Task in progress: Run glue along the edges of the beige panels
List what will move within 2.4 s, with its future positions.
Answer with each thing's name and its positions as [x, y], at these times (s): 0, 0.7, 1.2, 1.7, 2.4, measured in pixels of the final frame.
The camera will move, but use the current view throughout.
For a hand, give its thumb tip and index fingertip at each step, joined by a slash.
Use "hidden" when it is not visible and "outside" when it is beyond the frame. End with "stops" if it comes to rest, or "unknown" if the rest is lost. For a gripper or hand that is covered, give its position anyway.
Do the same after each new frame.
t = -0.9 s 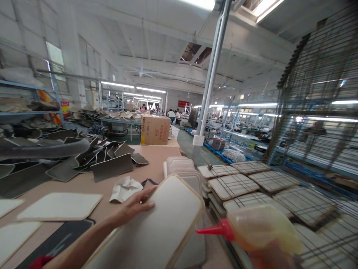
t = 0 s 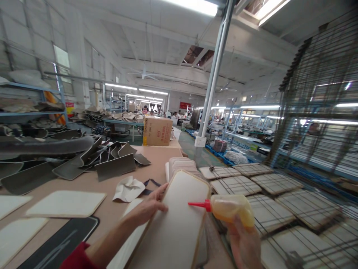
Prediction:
glue squeeze bottle with red nozzle: [228, 208] [233, 193] [237, 194] [239, 206] [245, 204]
beige rounded rectangular panel: [175, 223] [186, 221] [184, 221] [177, 219] [188, 222]
left hand: [167, 212]/[169, 183] [182, 201]/[179, 178] [182, 197]/[178, 176] [175, 193]/[173, 173] [185, 197]/[183, 176]
right hand: [234, 212]/[236, 205] [238, 198]/[252, 188] [243, 201]/[256, 194] [244, 212]/[250, 202] [249, 217]/[262, 207]

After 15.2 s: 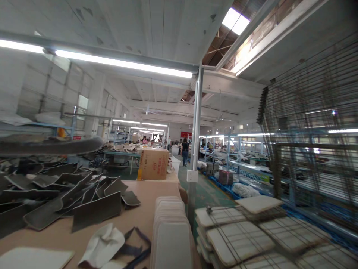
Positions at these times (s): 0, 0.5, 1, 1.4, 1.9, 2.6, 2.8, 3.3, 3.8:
glue squeeze bottle with red nozzle: hidden outside outside [240, 266] [244, 222] outside outside [211, 268] [203, 258]

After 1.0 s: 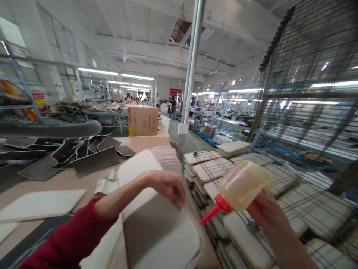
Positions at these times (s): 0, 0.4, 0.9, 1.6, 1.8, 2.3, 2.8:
glue squeeze bottle with red nozzle: [242, 187] [222, 184] [235, 156] [226, 192] [226, 196] [201, 188] [194, 183]
beige rounded rectangular panel: [157, 220] [145, 213] [129, 209] [139, 253] [141, 258] [115, 240] [114, 230]
left hand: [181, 214]/[183, 211] [167, 205]/[172, 206] [147, 197]/[154, 198] [166, 234]/[168, 231] [169, 240]/[173, 236] [140, 226]/[152, 226] [139, 215]/[149, 217]
right hand: [253, 188]/[243, 168] [229, 182]/[223, 167] [227, 159]/[231, 147] [235, 191]/[224, 172] [237, 196]/[224, 175] [207, 185]/[200, 171] [199, 180]/[192, 166]

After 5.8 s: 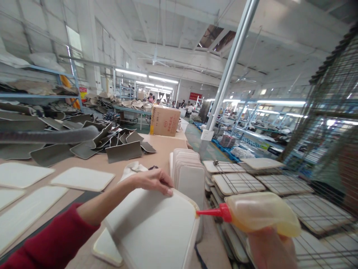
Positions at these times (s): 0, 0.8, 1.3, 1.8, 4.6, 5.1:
glue squeeze bottle with red nozzle: [258, 214] [252, 211] [248, 210] [248, 207] hidden [244, 204]
beige rounded rectangular panel: [156, 226] [151, 225] [150, 227] [151, 226] [154, 214] [161, 210]
left hand: [174, 197]/[170, 198] [171, 193]/[169, 195] [170, 195]/[169, 198] [170, 194]/[172, 197] [162, 177]/[162, 180] [161, 176]/[158, 182]

